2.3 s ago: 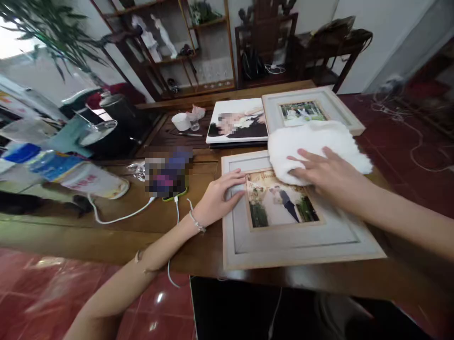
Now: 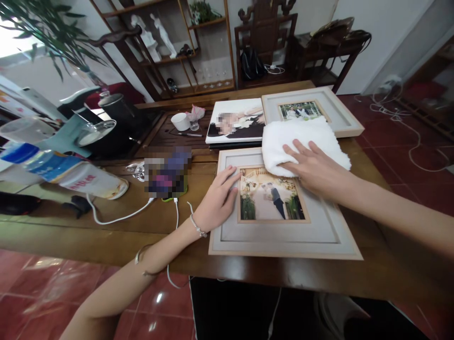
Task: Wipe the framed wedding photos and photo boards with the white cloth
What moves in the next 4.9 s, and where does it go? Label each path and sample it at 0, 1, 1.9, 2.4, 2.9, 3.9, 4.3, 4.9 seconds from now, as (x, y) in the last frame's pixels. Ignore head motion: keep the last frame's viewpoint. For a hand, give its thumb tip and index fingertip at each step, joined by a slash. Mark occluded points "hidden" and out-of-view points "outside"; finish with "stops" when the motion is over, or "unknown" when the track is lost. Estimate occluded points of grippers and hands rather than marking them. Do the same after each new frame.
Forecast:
white fluffy cloth: (302, 147) (312, 132) (310, 185) (317, 185) (314, 194) (306, 212) (301, 150) (303, 235)
right hand: (305, 169)/(280, 163) (315, 159)/(287, 161) (310, 216)/(281, 207) (309, 216)/(288, 214) unknown

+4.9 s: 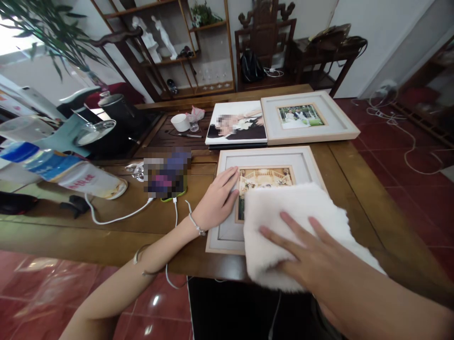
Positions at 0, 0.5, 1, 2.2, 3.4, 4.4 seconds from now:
white fluffy cloth: (299, 235) (292, 160) (292, 239) (286, 186) (304, 136) hidden
left hand: (238, 190)/(245, 171) (237, 189)/(245, 171) (237, 189)/(243, 171) (237, 189)/(243, 171) (246, 202)/(245, 174) (242, 195)/(242, 171)
right hand: (297, 276)/(275, 268) (294, 188)/(266, 183) (280, 276)/(269, 272) (293, 219)/(264, 214) (314, 155)/(286, 136) unknown

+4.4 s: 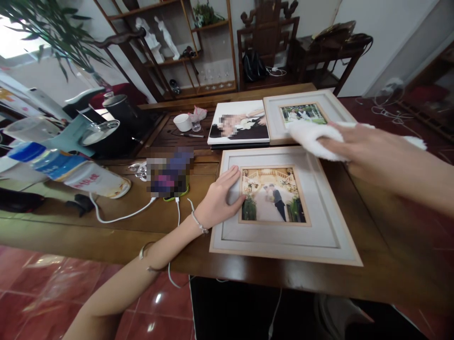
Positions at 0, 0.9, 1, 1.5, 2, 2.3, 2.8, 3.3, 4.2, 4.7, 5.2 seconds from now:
white fluffy cloth: hidden (333, 211) (327, 192) (319, 173) (327, 205) (304, 147) (303, 155) (309, 234) (321, 265) (302, 149) (314, 258)

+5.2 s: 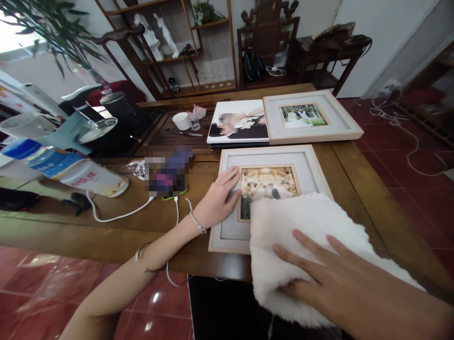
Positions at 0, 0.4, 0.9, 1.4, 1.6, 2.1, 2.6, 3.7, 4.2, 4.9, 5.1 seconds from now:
white fluffy cloth: (312, 257) (298, 151) (307, 258) (294, 150) (292, 171) (293, 195) (293, 181) (292, 229) (292, 164) (286, 242) (291, 180)
right hand: (302, 285)/(275, 280) (307, 177)/(271, 167) (291, 287)/(275, 283) (304, 176)/(269, 168) (296, 197)/(263, 193) (294, 212)/(262, 211) (286, 211)/(270, 209) (281, 253)/(263, 252) (305, 186)/(267, 177) (279, 261)/(255, 257) (296, 202)/(262, 197)

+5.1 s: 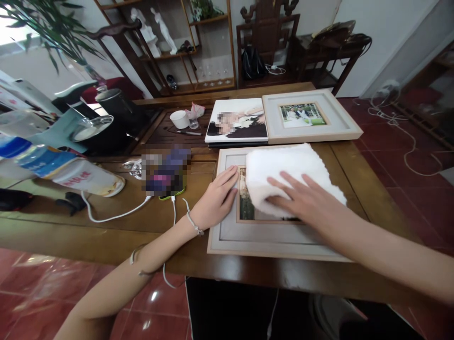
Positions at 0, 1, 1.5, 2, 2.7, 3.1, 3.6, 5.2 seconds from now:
white fluffy cloth: (291, 180) (288, 180) (266, 209) (281, 184) (299, 155) (311, 240) (296, 158) (375, 245)
framed wedding photo with golden hall: (270, 197) (270, 198) (270, 199) (272, 198) (271, 198) (270, 197) (271, 200) (223, 144)
left hand: (237, 189)/(246, 171) (237, 188)/(246, 172) (235, 188)/(239, 161) (240, 190)/(246, 176) (239, 190)/(246, 173) (239, 188)/(247, 172) (234, 187)/(246, 172) (160, 131)/(161, 135)
right hand: (295, 203)/(261, 197) (293, 203)/(260, 199) (247, 245)/(238, 242) unknown

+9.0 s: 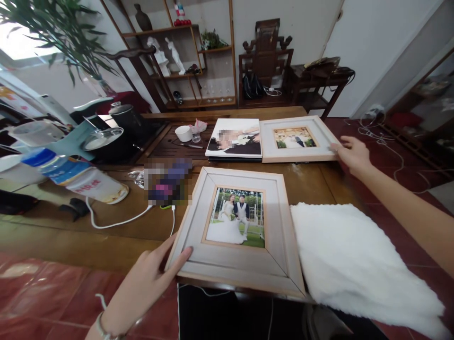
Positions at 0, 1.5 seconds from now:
white fluffy cloth: (351, 257) (322, 202)
framed wedding photo with green lawn: (236, 220) (265, 208)
left hand: (190, 255)/(189, 237) (227, 192)/(244, 181)
right hand: (328, 140)/(333, 133) (320, 250)/(324, 244)

